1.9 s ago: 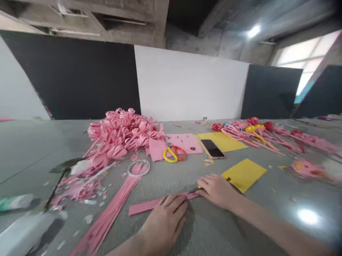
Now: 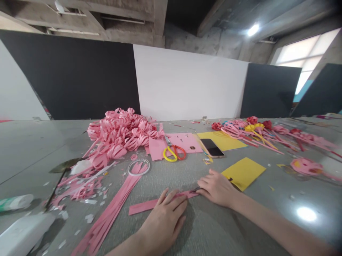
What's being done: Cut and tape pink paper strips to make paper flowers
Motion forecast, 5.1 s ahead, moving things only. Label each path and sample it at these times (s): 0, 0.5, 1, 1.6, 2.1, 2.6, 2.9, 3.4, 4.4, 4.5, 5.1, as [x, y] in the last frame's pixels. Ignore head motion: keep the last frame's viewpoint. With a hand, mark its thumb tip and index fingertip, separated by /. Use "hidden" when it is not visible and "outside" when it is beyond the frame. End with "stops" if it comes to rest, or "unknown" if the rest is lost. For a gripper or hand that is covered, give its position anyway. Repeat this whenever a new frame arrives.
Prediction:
pink paper strip: [162, 202] [162, 202] [163, 202] [163, 202] [163, 202] [165, 204] [170, 209] [180, 218] [178, 216] [174, 217] [169, 200]
yellow utility knife: [212, 185] [213, 186] [215, 185] [216, 185] [221, 184] [218, 174] [211, 194] [209, 203] [209, 205] [208, 199] [217, 191]
left hand: [183, 217]/[193, 203] [183, 216]/[194, 202] [183, 216]/[193, 203] [183, 217]/[194, 204] [182, 217]/[194, 204] [178, 200]/[188, 200] [175, 192]/[179, 191] [185, 199]/[185, 198] [187, 205]/[188, 197] [183, 203]/[185, 198] [167, 197]/[176, 203]
right hand: [197, 189]/[204, 189] [198, 189]/[204, 190] [200, 189]/[207, 190] [203, 189]/[209, 189] [207, 187]/[213, 188] [205, 169]/[214, 178] [193, 178]/[194, 180] [190, 189]/[194, 194] [191, 187]/[195, 193] [192, 185]/[193, 183] [201, 167]/[203, 166]

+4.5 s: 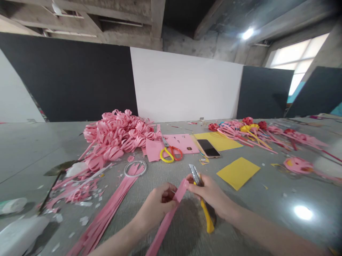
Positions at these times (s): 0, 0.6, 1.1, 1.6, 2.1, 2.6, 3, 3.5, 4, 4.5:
pink paper strip: [169, 217] [164, 200] [164, 202] [161, 202] stops
yellow utility knife: [203, 199] [211, 190] [205, 177] [199, 187] [198, 187] [198, 188] [199, 188] [203, 187] [204, 187] [206, 187]
left hand: [178, 203]/[180, 198] [163, 198]/[172, 204] [170, 199]/[175, 200] [172, 199]/[175, 200] [171, 200]/[179, 198] [171, 204]/[181, 203] stops
right hand: [187, 185]/[188, 184] [196, 168]/[198, 167] [195, 178]/[192, 178] [191, 192]/[187, 190] [190, 191]/[185, 190] [190, 190]/[185, 191] [191, 190]/[185, 190] [194, 190]/[189, 190] [194, 190]/[190, 190] [195, 191]/[194, 191]

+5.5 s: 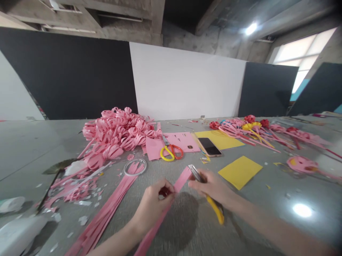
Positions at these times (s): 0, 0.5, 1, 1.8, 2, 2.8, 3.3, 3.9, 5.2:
pink paper strip: [165, 210] [170, 218] [168, 216] [169, 210] [168, 210] [171, 198] [169, 198] stops
yellow utility knife: [207, 194] [205, 207] [205, 205] [212, 195] [213, 194] [208, 180] [200, 187] [200, 188] [203, 187]
left hand: [173, 194]/[173, 195] [183, 192]/[183, 199] [183, 197]/[183, 196] [176, 203]/[178, 199] [171, 204]/[176, 202] [171, 201]/[176, 204] [171, 199]/[180, 200] [171, 199]/[179, 201] [168, 200]/[176, 205]
right hand: [190, 182]/[193, 183] [185, 196]/[187, 201] [187, 187]/[191, 191] [193, 189]/[191, 183] [196, 188]/[194, 182] [196, 179]/[193, 181] [191, 192]/[184, 189] stops

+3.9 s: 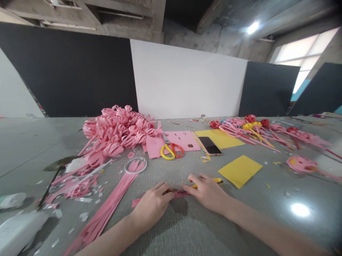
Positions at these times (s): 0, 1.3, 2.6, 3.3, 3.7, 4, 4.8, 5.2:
yellow utility knife: [200, 186] [203, 185] [210, 183] [205, 181] [199, 185] [199, 185] [199, 184] [201, 183]
right hand: [192, 189]/[185, 187] [192, 188]/[187, 188] [197, 187]/[195, 188] [194, 184]/[188, 182] [190, 189]/[185, 187] stops

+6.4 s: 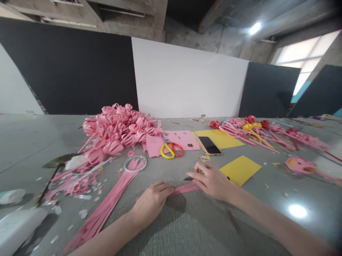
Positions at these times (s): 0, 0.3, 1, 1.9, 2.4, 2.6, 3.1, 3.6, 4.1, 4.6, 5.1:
yellow utility knife: [207, 178] [203, 180] [198, 185] [197, 185] [198, 185] [199, 184] [201, 184] [202, 184] [207, 175] [203, 178] [197, 184]
left hand: [170, 193]/[178, 194] [165, 191]/[172, 194] [166, 194]/[175, 196] [168, 195]/[175, 198] [167, 195]/[174, 199] [167, 195]/[175, 199] [168, 196]/[174, 199] [167, 195]/[175, 198] [165, 193]/[174, 196] [166, 193]/[177, 196] [166, 191]/[171, 192]
right hand: [196, 179]/[189, 175] [193, 182]/[185, 176] [189, 188]/[181, 184] [187, 188]/[180, 186] [187, 188]/[182, 187] [188, 188]/[182, 187] [189, 188]/[184, 187] [190, 188]/[185, 187] [197, 176]/[191, 173] [193, 178]/[186, 174] [187, 183]/[181, 182]

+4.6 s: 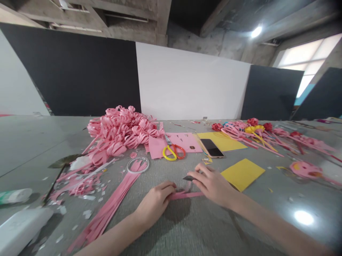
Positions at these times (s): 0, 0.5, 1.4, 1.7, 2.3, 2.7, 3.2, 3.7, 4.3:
yellow utility knife: [206, 181] [200, 187] [199, 186] [198, 186] [198, 186] [198, 186] [200, 185] stops
left hand: [169, 195]/[179, 198] [169, 193]/[174, 194] [167, 194]/[172, 194] [168, 194]/[172, 195] [169, 194]/[173, 195] [169, 193]/[171, 190] stops
right hand: [196, 180]/[189, 176] [189, 185]/[184, 184] [191, 190]/[183, 188] [191, 190]/[182, 187] [188, 189]/[181, 188] [188, 189]/[181, 189] [188, 190]/[183, 189] [190, 189]/[185, 189] [191, 188]/[188, 189]

